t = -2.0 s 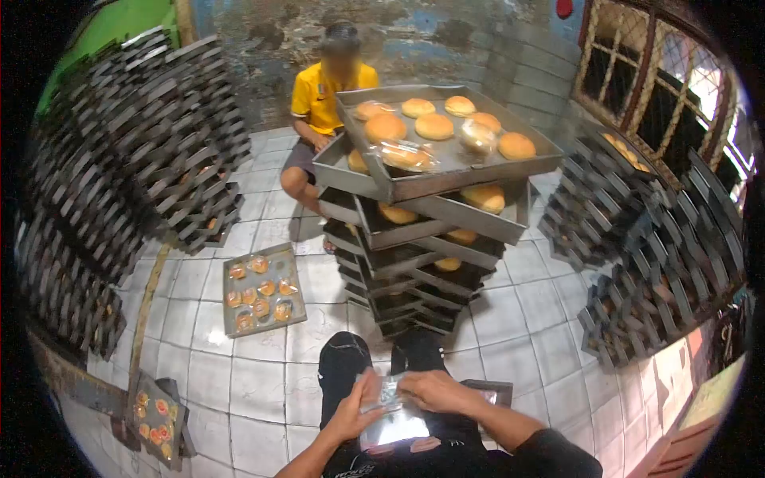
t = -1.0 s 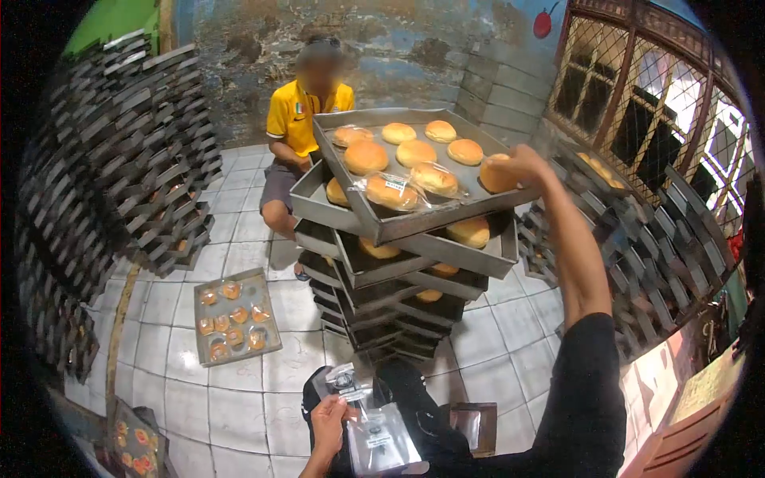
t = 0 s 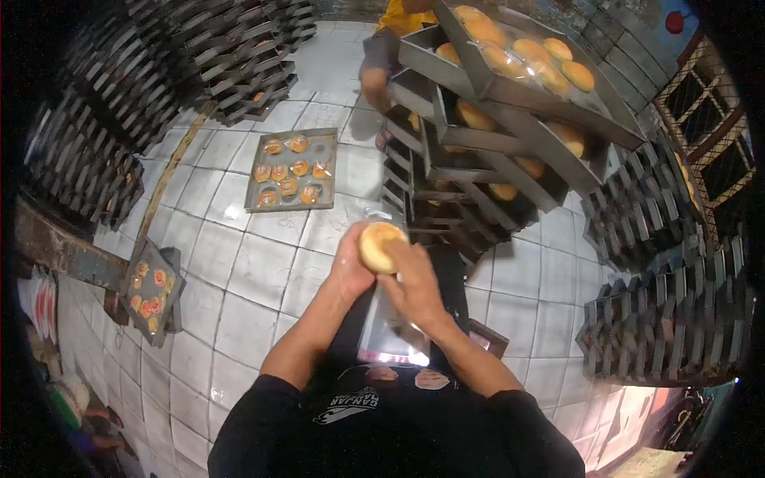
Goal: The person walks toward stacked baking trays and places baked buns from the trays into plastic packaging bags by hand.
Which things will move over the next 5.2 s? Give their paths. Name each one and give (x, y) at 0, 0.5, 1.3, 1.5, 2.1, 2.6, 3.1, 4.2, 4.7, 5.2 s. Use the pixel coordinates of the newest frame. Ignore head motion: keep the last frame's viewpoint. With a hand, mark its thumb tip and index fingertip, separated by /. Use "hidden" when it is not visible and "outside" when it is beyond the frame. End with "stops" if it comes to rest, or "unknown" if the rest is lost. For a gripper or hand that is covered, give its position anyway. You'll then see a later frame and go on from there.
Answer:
round golden bun: (381, 246) (373, 212) (343, 223) (370, 227) (384, 254) (373, 250) (492, 179) hidden hidden (601, 101)
clear plastic bag: (381, 220) (380, 213) (351, 231) (377, 234) (386, 251) (376, 252) (488, 181) hidden hidden (601, 101)
round golden bun: (484, 32) (484, 32) (484, 32) (484, 32) (484, 32) (484, 32) (484, 32) (484, 32) (508, 0) (417, 239)
clear plastic bag: hidden hidden hidden hidden hidden hidden hidden (378, 243) (369, 204) (399, 214)
left hand: (367, 221)/(390, 224) (355, 214)/(381, 205) (317, 216)/(346, 207) (334, 220)/(362, 214) (361, 231)/(373, 230) (344, 254)/(346, 260) (392, 222)/(388, 203) (371, 248)/(374, 257) (352, 217)/(364, 219) (394, 218)/(416, 220)
right hand: (389, 281)/(387, 251) (384, 247)/(376, 223) (372, 315)/(390, 310) (368, 278)/(381, 281) (398, 237)/(399, 236) (400, 252)/(404, 267) (517, 201)/(544, 165) (485, 9)/(502, 22) (492, 20)/(500, 11) (423, 259)/(428, 236)

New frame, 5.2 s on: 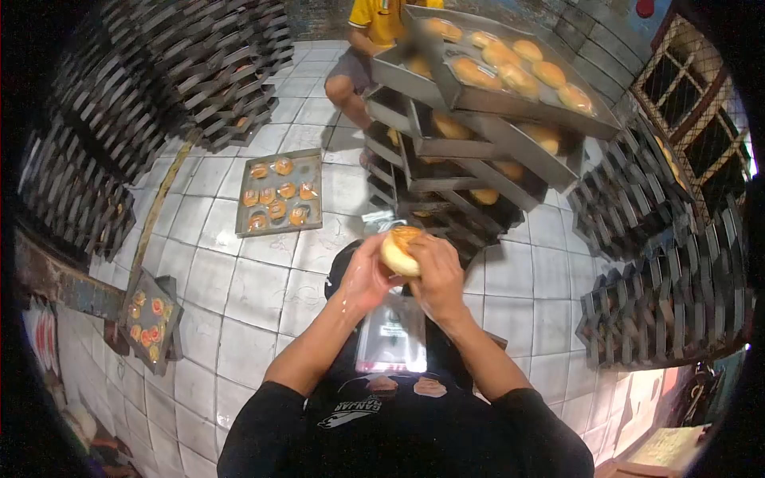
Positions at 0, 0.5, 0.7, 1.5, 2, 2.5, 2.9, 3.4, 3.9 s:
round golden bun: (403, 250) (366, 228) (363, 229) (364, 272) (371, 268) (383, 248) (456, 46) stops
clear plastic bag: (385, 227) (369, 227) (365, 231) (371, 275) (374, 259) (385, 249) (456, 46) stops
clear plastic bag: hidden hidden hidden hidden hidden hidden hidden (397, 299) (354, 225)
left hand: (379, 231)/(400, 232) (355, 232)/(372, 221) (336, 227)/(363, 215) (339, 247)/(363, 243) (339, 234)/(345, 244) (340, 243)/(348, 241) (387, 297)/(389, 274) (387, 302)/(391, 304) (368, 267)/(374, 265)
right hand: (409, 268)/(411, 245) (376, 258)/(369, 234) (372, 276)/(370, 264) (380, 285)/(380, 265) (389, 226)/(391, 239) (405, 260)/(397, 266) (487, 147)/(500, 120) (452, 213)/(451, 188) (491, 41)/(506, 47)

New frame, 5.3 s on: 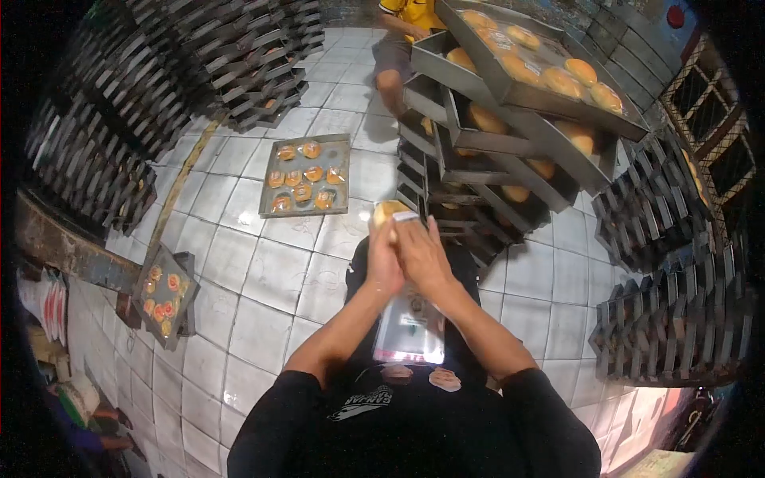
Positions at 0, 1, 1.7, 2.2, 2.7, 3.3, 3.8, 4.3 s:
round golden bun: (390, 216) (397, 263) (403, 250) (544, 54) stops
clear plastic bag: (397, 219) (400, 260) (405, 251) (544, 54) stops
round golden bun: (581, 71) (581, 71) (581, 71) (581, 71) (581, 71) (577, 64) (540, 121) (394, 248)
clear plastic bag: hidden hidden hidden hidden (424, 259) (412, 228) (385, 205) (390, 223)
left hand: (384, 219)/(393, 209) (376, 231)/(386, 235) (369, 246)/(377, 250) (405, 303)/(412, 278) (409, 275)/(415, 283) (403, 248)/(410, 253) (378, 209)/(384, 213) (384, 226)/(404, 229)
right hand: (407, 250)/(397, 224) (410, 236)/(412, 241) (427, 261)/(415, 266) (511, 200)/(521, 162) (564, 118)/(564, 97) (575, 59)/(586, 65) (538, 151)/(543, 117) (401, 279)/(400, 254)

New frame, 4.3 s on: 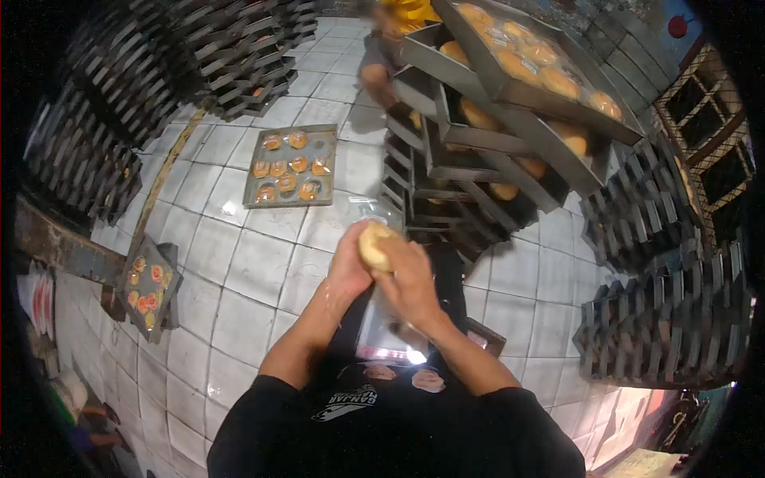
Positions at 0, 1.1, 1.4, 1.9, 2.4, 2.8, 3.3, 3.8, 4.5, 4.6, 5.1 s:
round golden bun: (377, 245) (363, 262) (374, 258) (373, 263) (374, 244) (380, 257) (628, 48) hidden hidden hidden hidden
clear plastic bag: (373, 219) (365, 263) (376, 253) (376, 251) (376, 239) (382, 258) (622, 49) hidden hidden hidden hidden
round golden bun: (571, 140) (571, 140) (571, 140) (571, 140) (571, 140) (571, 140) (571, 140) (571, 140) (563, 107) (569, 105) (400, 236)
clear plastic bag: hidden hidden hidden hidden hidden hidden hidden (432, 300) (374, 214) (370, 208) (388, 207)
left hand: (367, 222)/(388, 225) (347, 235)/(372, 236) (358, 228)/(369, 228) (345, 221)/(358, 231) (337, 211)/(347, 215) (351, 254)/(358, 256) (393, 292)/(397, 269) (393, 299)/(395, 304) (365, 229)/(376, 233) (365, 212)/(374, 214) (378, 211)/(402, 220)
right hand: (383, 277)/(382, 252) (383, 269)/(387, 250) (391, 238)/(394, 230) (399, 228)/(402, 240) (406, 204)/(412, 221) (403, 271)/(398, 284) (607, 140)/(628, 116) (469, 292)/(471, 276) (563, 113)/(577, 95) (557, 126)/(573, 102) (415, 263)/(410, 246)

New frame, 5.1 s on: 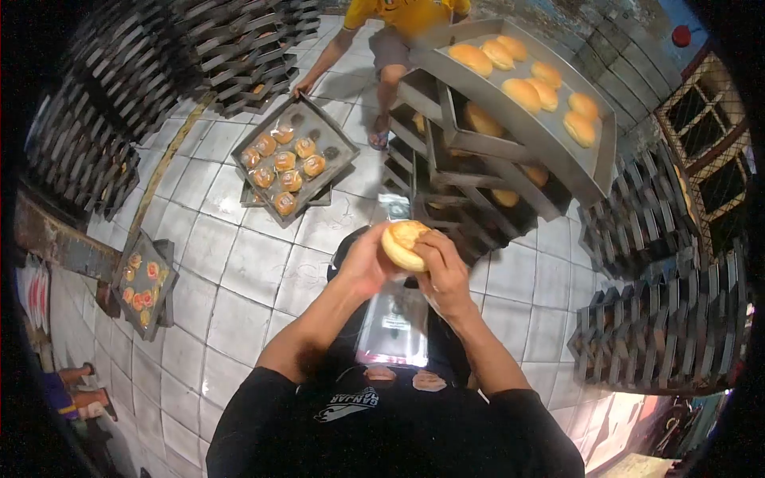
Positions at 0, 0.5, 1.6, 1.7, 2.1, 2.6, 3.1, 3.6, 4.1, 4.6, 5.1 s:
round golden bun: (405, 244) (383, 255) (347, 221) (368, 244) (380, 262) (373, 262) (570, 138) stops
clear plastic bag: (396, 215) (380, 226) (352, 227) (370, 245) (382, 257) (375, 262) (570, 138) stops
round golden bun: (470, 59) (470, 59) (470, 59) (470, 59) (470, 59) (470, 59) (470, 59) (470, 59) (466, 51) (364, 253) (393, 236)
clear plastic bag: hidden hidden hidden hidden hidden hidden hidden (411, 274) (369, 234) (360, 222) (395, 221)
left hand: (381, 217)/(405, 226) (372, 224)/(391, 225) (325, 214)/(353, 207) (339, 230)/(366, 228) (359, 228)/(370, 232) (348, 264)/(349, 272) (396, 293)/(399, 265) (386, 290)/(388, 293) (367, 259)/(371, 262) (344, 209)/(360, 214) (372, 240)/(390, 234)
right hand: (418, 271)/(414, 254) (395, 275)/(394, 260) (380, 294)/(385, 286) (392, 271)/(398, 261) (400, 238)/(401, 242) (397, 278)/(398, 288) (594, 208)/(612, 196) (460, 222)/(461, 202) (450, 47)/(466, 42) (384, 257)/(391, 223) (393, 276)/(387, 247)

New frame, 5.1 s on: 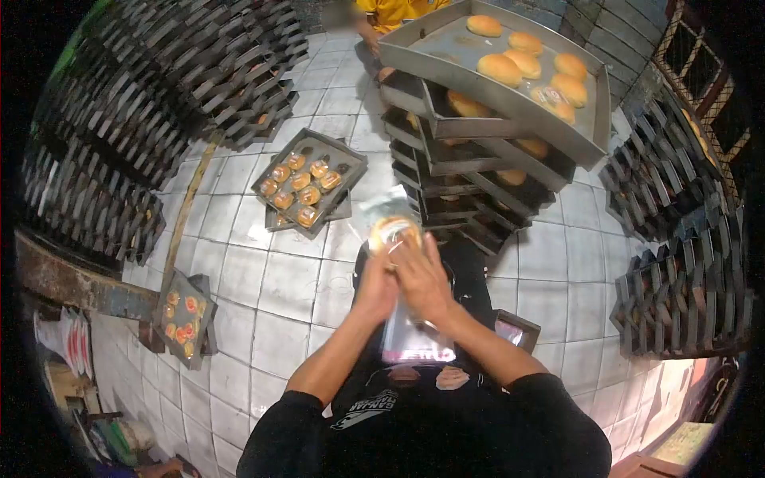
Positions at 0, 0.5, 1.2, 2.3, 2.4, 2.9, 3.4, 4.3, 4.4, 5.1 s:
round golden bun: (394, 234) (380, 223) (389, 261) (462, 50) (459, 34) (459, 34) (459, 34) (459, 34) (459, 34) hidden
clear plastic bag: (387, 220) (378, 228) (388, 258) (459, 47) (459, 34) (459, 34) (459, 34) (459, 34) (459, 34) hidden
round golden bun: (500, 69) (500, 69) (500, 69) (500, 69) (500, 69) (500, 69) (503, 65) (392, 252) (379, 258) (385, 233)
clear plastic bag: hidden hidden hidden hidden hidden (423, 296) (404, 248) (373, 227) (363, 230) (387, 236)
left hand: (377, 242)/(395, 233) (349, 221)/(382, 209) (369, 236)/(384, 233) (406, 248)/(401, 226) (412, 283)/(409, 257) (412, 299)/(416, 300) (390, 271)/(398, 275) (375, 230)/(397, 229) (369, 238)/(386, 235) (345, 221)/(379, 211)
right hand: (402, 273)/(390, 246) (386, 274)/(388, 264) (406, 235)/(406, 233) (493, 112)/(501, 105) (490, 109)/(499, 86) (459, 244)/(462, 221) (472, 54)/(493, 52) (403, 275)/(400, 252) (390, 282)/(382, 260) (380, 308)/(379, 301)

